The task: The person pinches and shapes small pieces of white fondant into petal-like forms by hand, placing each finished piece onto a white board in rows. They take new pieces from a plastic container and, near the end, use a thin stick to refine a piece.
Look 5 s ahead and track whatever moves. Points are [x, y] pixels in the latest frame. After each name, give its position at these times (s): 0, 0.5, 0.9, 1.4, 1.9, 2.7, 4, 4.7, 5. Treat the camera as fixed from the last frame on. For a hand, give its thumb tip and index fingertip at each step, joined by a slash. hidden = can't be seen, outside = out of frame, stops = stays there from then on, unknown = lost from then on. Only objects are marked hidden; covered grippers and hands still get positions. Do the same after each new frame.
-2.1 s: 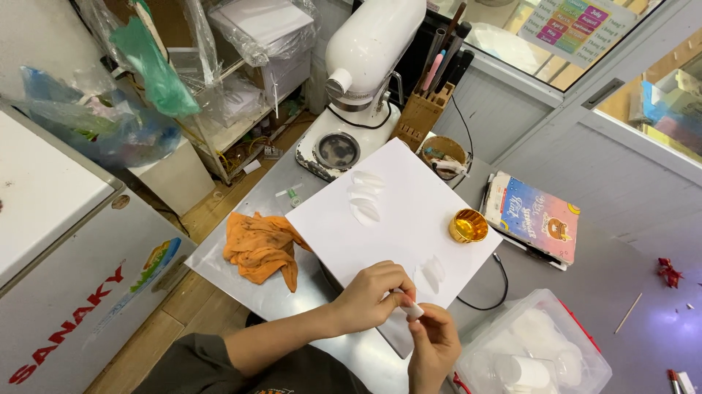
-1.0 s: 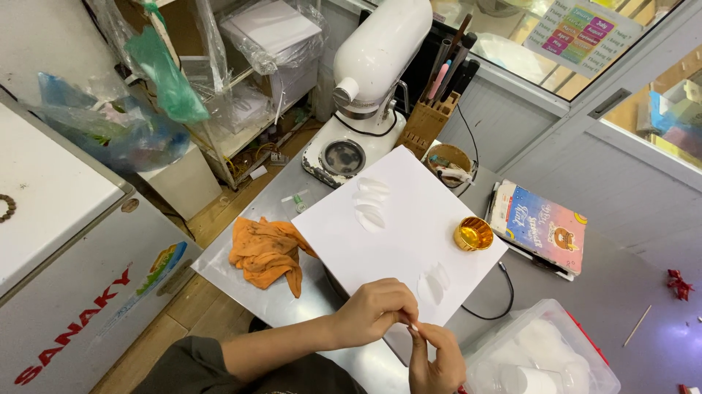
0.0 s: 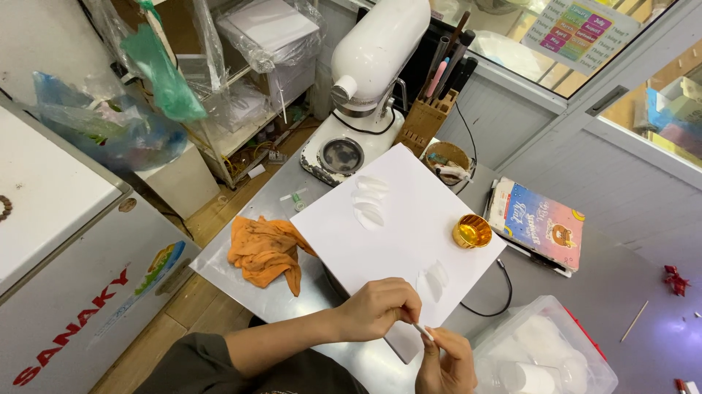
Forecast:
white fondant petal: [423, 332] [427, 327] [408, 325] [352, 266] [342, 178] [362, 190] stops
white fondant petal: hidden hidden hidden hidden hidden [510, 349] [393, 297] [358, 265] [371, 258]
left hand: [403, 311]/[409, 315] [409, 315]/[412, 313] [404, 316]/[402, 315] [355, 268]/[359, 269] [313, 221]/[324, 206] [353, 313]/[361, 305] [383, 322]/[375, 287] [337, 271]/[340, 250] [347, 242]/[347, 232]
right hand: [428, 332]/[433, 333] [431, 332]/[436, 331] [414, 328]/[419, 328] [381, 294]/[384, 291] [381, 207]/[383, 217] [502, 352]/[511, 357] [431, 310]/[391, 279] [373, 290]/[369, 280] [374, 284]/[383, 272]

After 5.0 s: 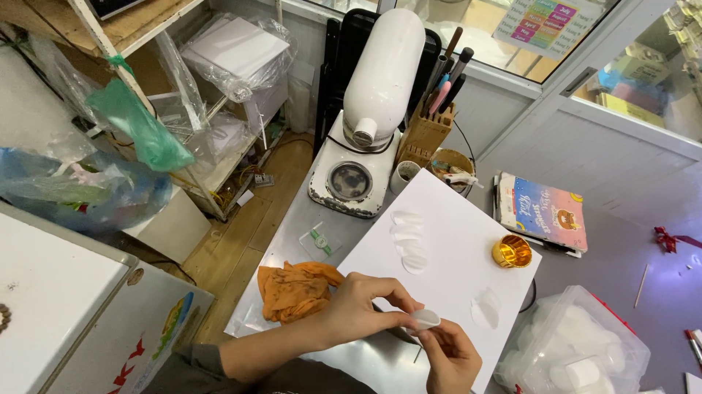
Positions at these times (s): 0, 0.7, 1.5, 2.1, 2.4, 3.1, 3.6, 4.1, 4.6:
white fondant petal: [424, 318] [420, 316] [411, 309] [418, 314] [421, 319] [417, 327] [424, 321] [418, 310] [411, 319]
left hand: [413, 322]/[409, 309] [419, 345]/[411, 313] [417, 319]/[416, 309] [416, 308]/[414, 293] [413, 319]/[422, 306] [410, 346]/[442, 314] [415, 317]/[410, 313] [413, 305]/[402, 308] [406, 316]/[395, 307]
right hand: [422, 335]/[429, 320] [445, 335]/[429, 322] [417, 320]/[423, 313] [423, 320]/[430, 306] [424, 318]/[424, 314] [417, 326]/[416, 321] [420, 322]/[423, 322] [407, 326]/[409, 317] [411, 319]/[417, 318]

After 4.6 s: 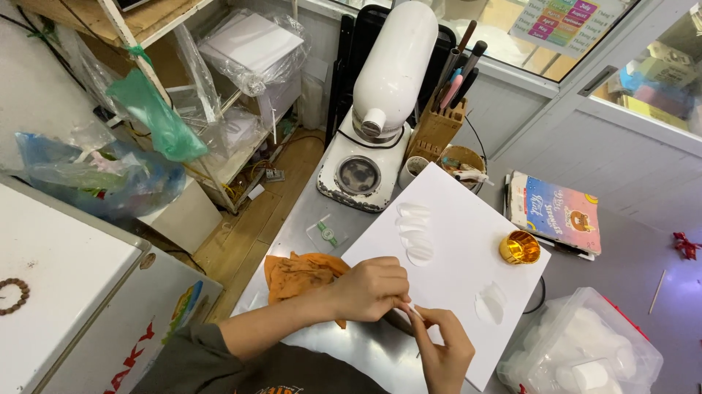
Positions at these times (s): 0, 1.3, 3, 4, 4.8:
white fondant petal: [412, 311] [407, 302] [427, 302] [422, 258] [422, 258]
left hand: [408, 308]/[397, 299] [406, 300]/[404, 296] [407, 289]/[412, 292] [403, 299]/[402, 283] [383, 290]/[380, 281]
right hand: [413, 312]/[419, 311] [410, 306]/[415, 302] [437, 309]/[440, 303] outside [575, 386]/[585, 393]

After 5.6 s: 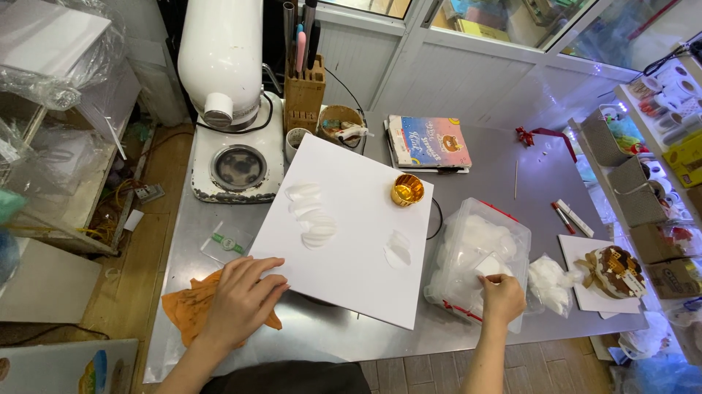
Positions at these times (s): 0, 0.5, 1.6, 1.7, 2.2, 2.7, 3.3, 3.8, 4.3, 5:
white fondant petal: [489, 267] [489, 266] [412, 271] [367, 288] [326, 298] [320, 299] [318, 299] [375, 298] [358, 328] [359, 309]
left hand: [285, 288]/[280, 283] [286, 289]/[281, 284] [337, 314]/[334, 295] [357, 318]/[357, 295] [337, 315]/[332, 284] [329, 316]/[317, 300] [328, 318]/[315, 302] [370, 323]/[358, 298] [350, 360]/[347, 334] [354, 335]/[348, 296]
right hand: [480, 278]/[490, 280] [480, 277]/[490, 279] [425, 275]/[427, 276] [382, 287]/[386, 288] [480, 268]/[491, 267] [477, 275]/[487, 275] [479, 277]/[492, 279] [388, 300]/[396, 299] [381, 331]/[353, 300] [392, 303]/[354, 284]

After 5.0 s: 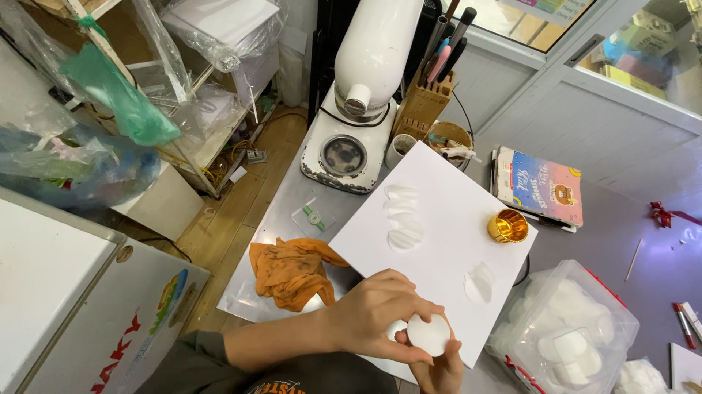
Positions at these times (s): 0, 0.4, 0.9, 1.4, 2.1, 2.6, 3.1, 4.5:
white fondant petal: [428, 334] [421, 330] [411, 326] [418, 334] [421, 322] [424, 310] [414, 307] [403, 301]
left hand: [426, 357]/[431, 318] [415, 342]/[428, 313] [415, 348]/[423, 313] [412, 351]/[406, 322] [410, 346]/[410, 323] [410, 311]/[417, 290] [412, 324]/[427, 295] [397, 294]/[397, 291]
right hand: [459, 343]/[422, 308] [439, 340]/[416, 312] [421, 326]/[434, 321] [446, 334]/[419, 312] [446, 343]/[422, 317] [422, 321]/[425, 311] [418, 315]/[420, 314] [402, 302]/[408, 297]

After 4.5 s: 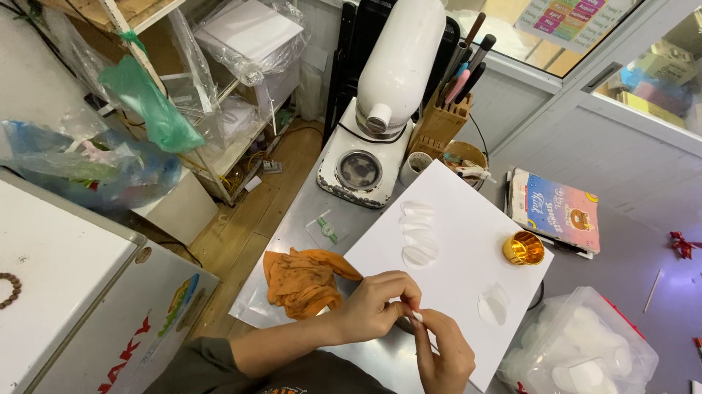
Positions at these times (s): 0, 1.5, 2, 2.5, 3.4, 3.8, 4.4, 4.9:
white fondant petal: [416, 315] [415, 324] [418, 327] [422, 333] [410, 288] [412, 283] [414, 274] [417, 266]
left hand: [411, 308]/[411, 305] [398, 309]/[406, 311] [396, 309]/[407, 313] [408, 337]/[430, 313] [399, 302]/[418, 282] [408, 287]/[433, 281] [412, 295]/[426, 278] [406, 295]/[418, 281]
right hand: [415, 317]/[421, 312] [417, 325]/[420, 320] [420, 332]/[424, 329] [435, 329]/[439, 317] [415, 305]/[428, 298] [480, 353]/[487, 347] [570, 388]/[582, 392] [565, 388]/outside

